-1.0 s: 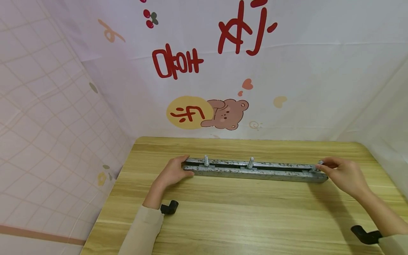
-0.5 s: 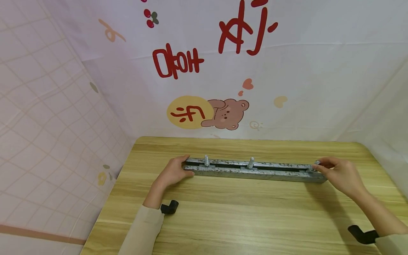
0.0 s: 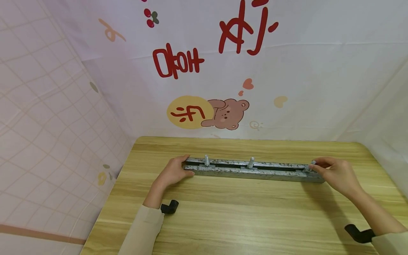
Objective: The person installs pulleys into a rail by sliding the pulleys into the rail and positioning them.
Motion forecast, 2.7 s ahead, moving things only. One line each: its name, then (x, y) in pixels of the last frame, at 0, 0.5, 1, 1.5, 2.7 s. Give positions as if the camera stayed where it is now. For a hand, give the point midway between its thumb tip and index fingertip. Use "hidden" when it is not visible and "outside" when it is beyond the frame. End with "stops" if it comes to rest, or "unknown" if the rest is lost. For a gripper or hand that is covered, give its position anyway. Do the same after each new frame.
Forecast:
silver metal pulley with bolt: (310, 166) (307, 166) (304, 165) (300, 165) (300, 166)
right hand: (314, 165) (312, 165) (308, 164) (305, 164) unknown

